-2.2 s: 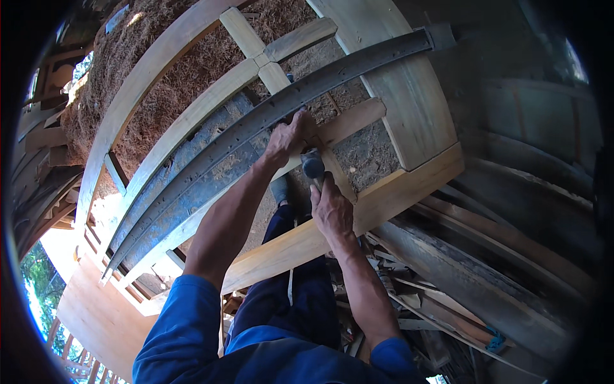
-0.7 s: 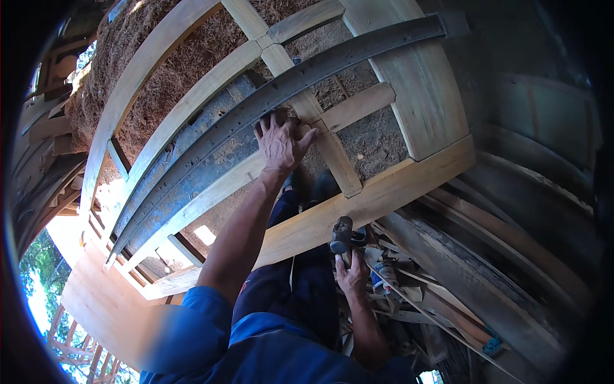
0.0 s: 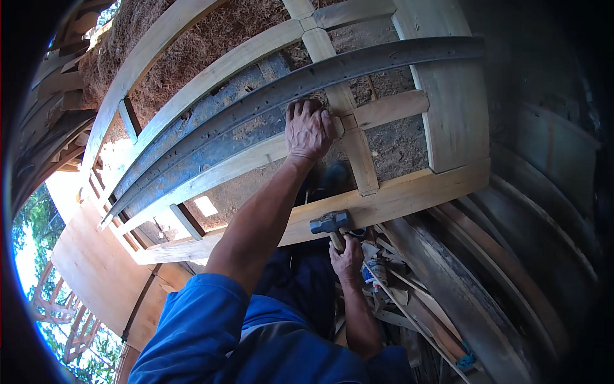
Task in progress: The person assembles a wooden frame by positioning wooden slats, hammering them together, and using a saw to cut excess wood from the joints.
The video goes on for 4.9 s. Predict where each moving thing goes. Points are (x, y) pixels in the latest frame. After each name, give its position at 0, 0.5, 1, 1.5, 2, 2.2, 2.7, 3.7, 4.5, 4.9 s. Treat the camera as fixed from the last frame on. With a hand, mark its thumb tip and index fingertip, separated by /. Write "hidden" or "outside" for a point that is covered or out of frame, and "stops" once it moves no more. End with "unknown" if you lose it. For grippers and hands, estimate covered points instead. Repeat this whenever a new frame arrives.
small sledge hammer with wooden handle: (336, 235) (337, 236) (466, 189) (513, 129) (513, 128) (506, 138) (378, 218) (217, 142) (222, 163) (222, 163)
narrow-bladed hand saw: hidden hidden hidden hidden hidden hidden hidden (221, 358) (270, 364) (241, 322)
left hand: (327, 114)/(324, 113) (330, 113)/(325, 111) (329, 125)/(325, 121) (333, 124)/(326, 121) (337, 122)/(331, 120) (338, 124)/(331, 120) (296, 148)/(293, 139) (197, 345)/(200, 349) (254, 360)/(260, 356) (238, 321)/(241, 321)
right hand: (332, 243)/(345, 235) (330, 248)/(342, 236) (455, 193)/(460, 194) (509, 135)/(509, 127) (506, 132)/(507, 124) (496, 138)/(501, 135) (367, 224)/(375, 222) (233, 141)/(219, 125) (222, 253)/(217, 244) (261, 337)/(241, 337)

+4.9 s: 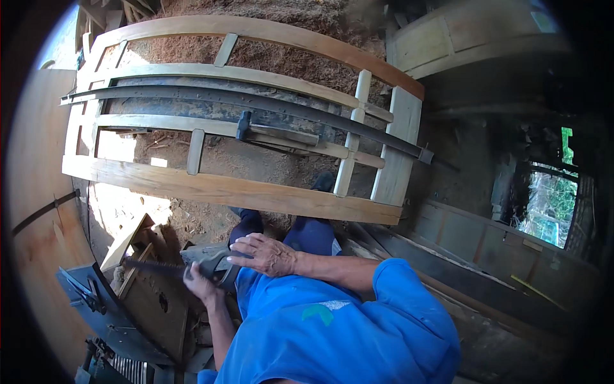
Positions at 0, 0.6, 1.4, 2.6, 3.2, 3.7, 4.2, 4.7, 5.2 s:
narrow-bladed hand saw: (192, 269) (382, 168) (376, 143) (365, 140) (360, 143) (353, 144) (361, 146) (356, 145) (383, 151)
left hand: (195, 262)/(197, 264) (333, 154)/(335, 162) (273, 149)/(279, 154) (275, 156)/(281, 162) (273, 161)/(279, 164) (275, 157)/(279, 162) (273, 160)/(280, 163) (274, 160)/(279, 165) (273, 156)/(278, 160)
right hand: (251, 263)/(232, 256) (395, 197)/(399, 176) (390, 151)/(390, 147) (374, 146)/(373, 145) (371, 152)/(370, 148) (364, 152)/(361, 148) (370, 155)/(367, 151) (363, 154)/(361, 150) (403, 163)/(400, 152)

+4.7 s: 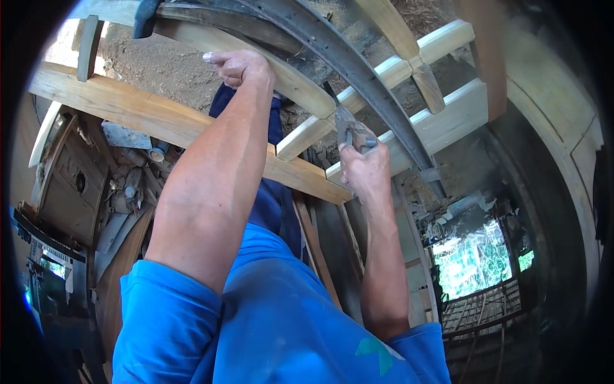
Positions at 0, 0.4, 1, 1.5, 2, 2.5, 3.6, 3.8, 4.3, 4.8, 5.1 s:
narrow-bladed hand saw: (345, 123) (370, 199) (330, 185) (332, 172) (319, 140) (318, 136) (335, 156) (327, 139) (331, 152) (330, 186) (409, 243)
left hand: (215, 57)/(223, 65) (214, 53)/(224, 58) (251, 77)/(256, 76) (313, 139)/(307, 131) (312, 143)/(306, 132) (313, 143)/(306, 133) (310, 142)/(304, 132) (310, 143)/(305, 132) (312, 144)/(306, 132) (308, 142)/(300, 132) (300, 139)/(291, 126)
right hand: (344, 151)/(348, 132) (372, 258)/(389, 224) (360, 240)/(340, 200) (362, 227)/(339, 177) (351, 180)/(334, 148) (350, 182)/(334, 146) (361, 196)/(345, 161) (353, 181)/(339, 145) (359, 198)/(343, 152) (349, 240)/(345, 205) (387, 297)/(416, 271)

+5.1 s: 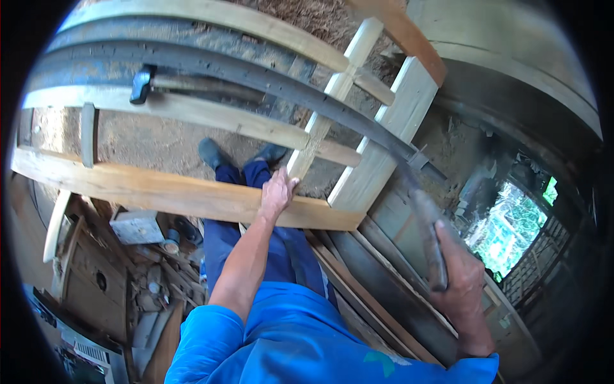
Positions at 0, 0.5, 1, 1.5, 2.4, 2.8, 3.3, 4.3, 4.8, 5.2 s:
narrow-bladed hand saw: (420, 202) (425, 91) (413, 90) (414, 94) (412, 99) (412, 101) (410, 104) (398, 123) (403, 123) (403, 123)
left hand: (298, 179)/(287, 172) (268, 102)/(271, 93) (311, 59)/(306, 42) (306, 63)/(314, 35) (303, 64)/(313, 38) (312, 58)/(314, 37) (329, 39)/(311, 39) (320, 23)/(306, 18) (326, 27)/(311, 21) (326, 31)/(320, 24)
right hand: (428, 264)/(439, 219) (406, 125)/(425, 104) (401, 126)/(415, 103) (403, 127)/(415, 110) (403, 130)/(407, 117) (403, 131)/(407, 118) (404, 132)/(407, 121) (404, 141)/(413, 133) (342, 170)/(358, 163) (300, 165)/(315, 149)

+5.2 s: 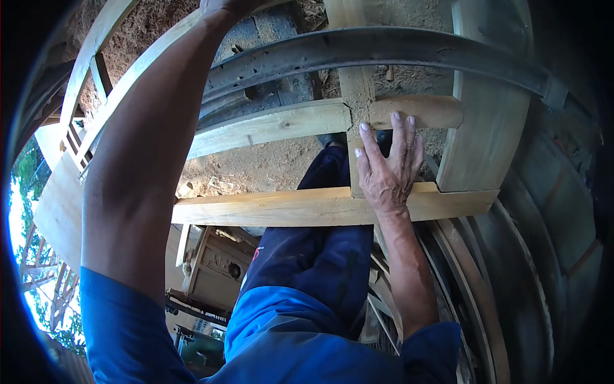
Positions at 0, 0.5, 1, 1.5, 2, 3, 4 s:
narrow-bladed hand saw: (496, 24) (496, 24) (496, 24) (496, 24) (496, 24) outside (462, 208)
right hand: (360, 150)/(367, 122) (351, 154)/(369, 124) (347, 145)/(367, 116) (346, 143)/(365, 102) (206, 178)/(194, 147) (495, 36)/(493, 12) (449, 323)/(470, 257)

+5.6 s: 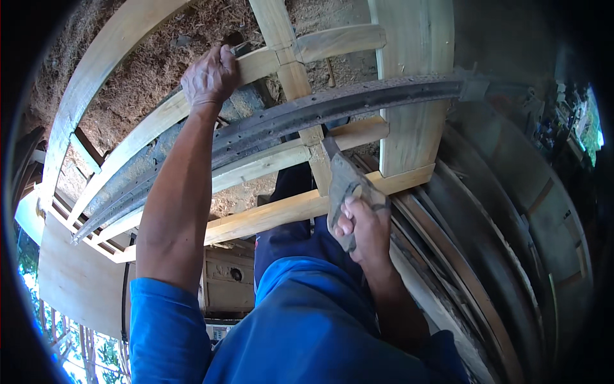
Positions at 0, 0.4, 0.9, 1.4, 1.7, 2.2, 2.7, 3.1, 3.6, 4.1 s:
narrow-bladed hand saw: (342, 175) (338, 167) (337, 169) (364, 227) (392, 237) (384, 224) (373, 204) (380, 212) (385, 214) (389, 212)
left hand: (228, 48)/(223, 58) (225, 49)/(221, 60) (224, 47)/(219, 56) (222, 46)/(216, 57) (217, 45)/(211, 53) (214, 44)/(208, 50) (215, 44)/(208, 50) (217, 44)/(210, 49) (200, 39)/(192, 46) (200, 42)/(194, 48)
right hand: (341, 184)/(344, 190) (340, 191)/(343, 201) (334, 192)/(337, 202) (367, 276)/(366, 281) (401, 271)/(394, 267) (389, 252)/(385, 245) (388, 221)/(382, 218) (388, 227)/(379, 227) (372, 232)/(367, 226) (377, 228)/(374, 225)

